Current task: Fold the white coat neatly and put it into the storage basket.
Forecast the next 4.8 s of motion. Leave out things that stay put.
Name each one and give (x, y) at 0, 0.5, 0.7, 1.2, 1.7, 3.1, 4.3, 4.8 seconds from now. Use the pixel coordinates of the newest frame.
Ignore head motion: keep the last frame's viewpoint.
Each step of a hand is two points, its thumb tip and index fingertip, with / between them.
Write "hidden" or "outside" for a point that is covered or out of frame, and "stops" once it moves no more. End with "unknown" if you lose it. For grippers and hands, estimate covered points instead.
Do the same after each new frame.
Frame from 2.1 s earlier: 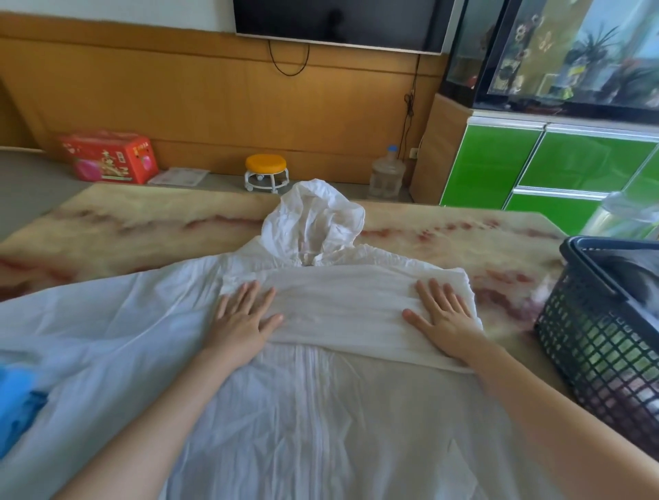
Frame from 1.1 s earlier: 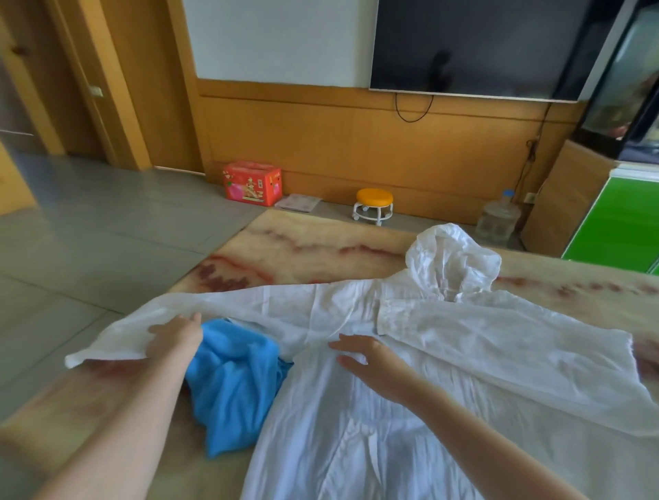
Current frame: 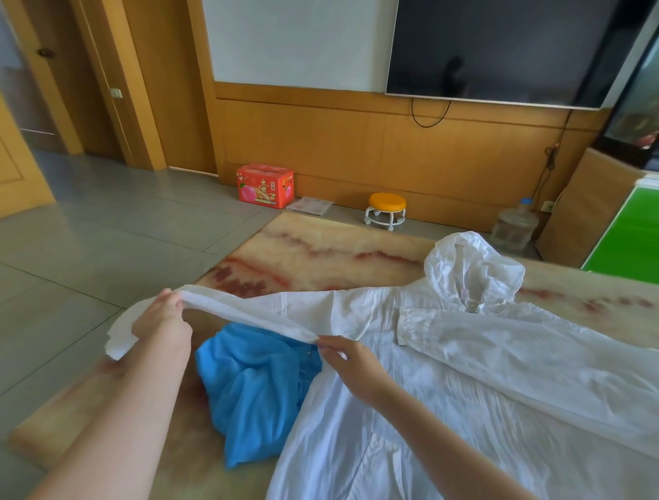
white hooded coat: (453, 402) (466, 396) (461, 400) (464, 401) (458, 397) (476, 407) (463, 394) (471, 403)
left hand: (176, 290)/(172, 286) (374, 278)/(382, 263) (443, 370)/(462, 366) (426, 364)/(425, 340) (405, 345)/(391, 315) (388, 325)/(373, 299) (342, 297)/(355, 267) (372, 317)/(361, 307)
right hand: (326, 346)/(313, 340) (434, 327)/(421, 320) (491, 332)/(482, 325) (439, 317)/(459, 311) (512, 333)/(507, 317) (541, 372)/(545, 353) (454, 366)/(446, 335) outside

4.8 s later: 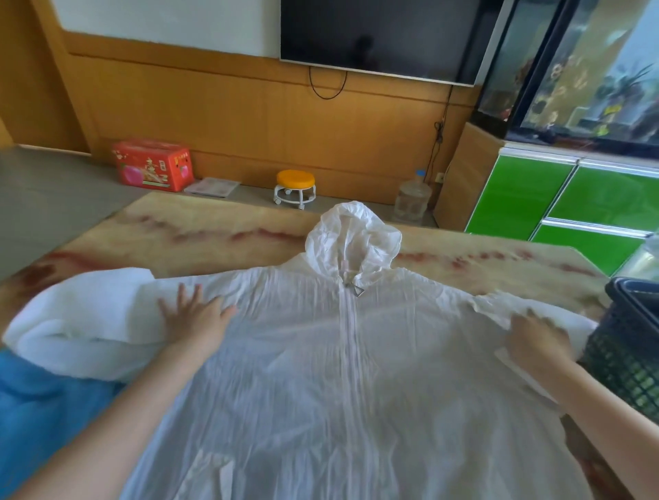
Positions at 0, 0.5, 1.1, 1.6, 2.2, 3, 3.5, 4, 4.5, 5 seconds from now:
white hooded coat: (350, 376) (346, 350) (343, 346) (343, 369) (347, 372) (362, 418) (388, 439) (371, 413) (357, 405) (358, 404)
left hand: (231, 304)/(223, 294) (328, 334)/(318, 299) (324, 317)/(313, 290) (266, 287)/(260, 272) (286, 286)/(294, 269) (335, 305)/(343, 291) (442, 429)/(416, 369) (411, 377)/(413, 354) (309, 311)/(300, 295) (332, 317)/(328, 296)
right hand: (506, 330)/(509, 317) (369, 249)/(387, 234) (385, 225)/(381, 216) (376, 290)/(376, 269) (371, 378)/(344, 339) (381, 398)/(399, 346) (501, 347)/(499, 325) (526, 285)/(512, 292) (405, 367)/(401, 327) (466, 336)/(478, 311)

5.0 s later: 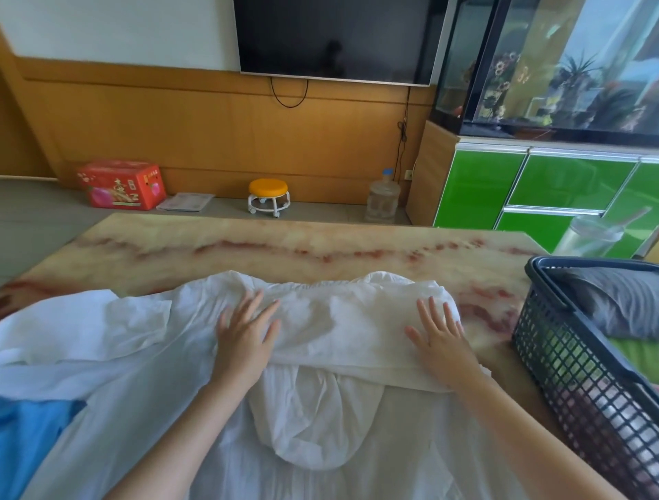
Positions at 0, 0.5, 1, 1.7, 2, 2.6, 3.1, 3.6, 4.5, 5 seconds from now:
white hooded coat: (314, 397) (318, 385) (299, 388) (293, 379) (310, 377) (310, 386) (301, 389) (306, 380) (372, 384) (359, 441)
left hand: (282, 318)/(280, 299) (288, 333)/(275, 305) (166, 334)/(159, 308) (315, 286)/(313, 292) (310, 313)/(302, 288) (245, 338)/(228, 309) (158, 341)/(131, 337) (143, 365)/(139, 376) (314, 387)/(294, 354) (247, 460)/(224, 416)
right hand: (412, 323)/(425, 299) (405, 316)/(425, 292) (337, 325)/(339, 307) (319, 247)/(299, 281) (390, 298)/(383, 302) (372, 320)/(384, 293) (298, 302)/(297, 312) (169, 330)/(176, 319) (303, 330)/(322, 300) (309, 380)/(328, 346)

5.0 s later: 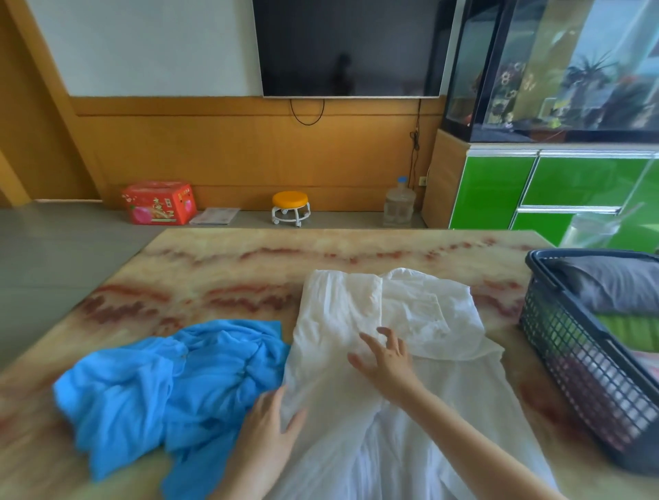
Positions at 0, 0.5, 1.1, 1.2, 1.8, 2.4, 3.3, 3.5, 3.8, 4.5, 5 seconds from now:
white hooded coat: (391, 397) (405, 459) (409, 488) (405, 487) outside (404, 488) (397, 411) (394, 407) (391, 387) (389, 403) (397, 411)
left hand: (309, 405)/(285, 379) outside outside outside outside outside (347, 407)/(332, 393) (342, 396)/(326, 381) (346, 400)/(330, 375) (400, 437)/(384, 411) (431, 341)/(435, 331)
right hand: (349, 352)/(361, 328) (315, 460)/(364, 402) outside outside/(359, 498) outside/(429, 492) outside/(407, 477) (359, 334)/(369, 304) (313, 309)/(326, 288) (296, 312)/(306, 292) (360, 339)/(364, 316) (496, 408)/(520, 421)

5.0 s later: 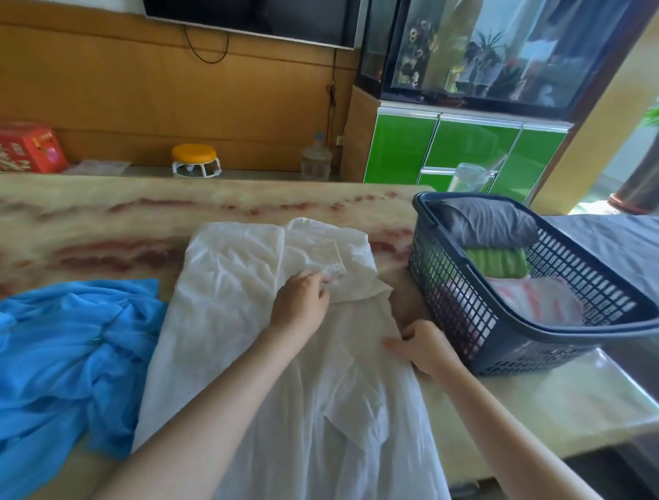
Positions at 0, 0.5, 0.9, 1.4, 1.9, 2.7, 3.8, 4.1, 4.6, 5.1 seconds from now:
white hooded coat: (288, 356) (274, 337) (261, 338) (228, 353) (229, 375) outside (201, 404) (219, 383) (213, 391) (218, 416)
left hand: (321, 283)/(327, 273) (384, 293)/(361, 273) (269, 252)/(268, 260) (209, 281)/(216, 252) (206, 334)/(221, 310) outside (143, 485)/(153, 498) (172, 460)/(139, 430) outside/(170, 466) (139, 442)/outside
right hand: (381, 340)/(400, 348) (365, 339)/(371, 335) (245, 333)/(249, 306) (196, 341)/(218, 316) (249, 381)/(249, 344) outside (289, 471)/outside (294, 440)/(310, 474) outside/(265, 455) (290, 420)/(327, 451)

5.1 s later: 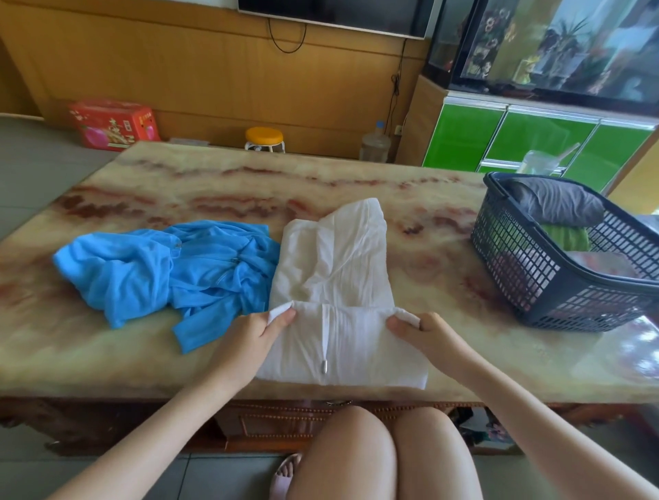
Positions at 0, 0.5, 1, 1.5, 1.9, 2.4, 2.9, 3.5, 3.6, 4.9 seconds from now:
white hooded coat: (340, 304) (334, 309) (341, 296) (338, 296) (347, 295) (347, 337) (344, 325) (337, 300) (341, 302) (598, 193)
left hand: (291, 311)/(265, 342) (303, 368)/(316, 346) (300, 300)/(276, 324) (310, 351)/(315, 315) (307, 295)/(301, 292) (296, 336)/(314, 310) (301, 353)/(295, 337) (293, 285)/(280, 262) (296, 288)/(296, 274) (555, 191)/(533, 159)
right hand: (386, 317)/(413, 340) (376, 383)/(362, 351) (388, 314)/(387, 316) (381, 341)/(371, 316) (384, 318)/(391, 320) (387, 326)/(386, 297) (393, 350)/(387, 323) (388, 292)/(391, 266) (391, 299)/(391, 276) (639, 205)/(640, 163)

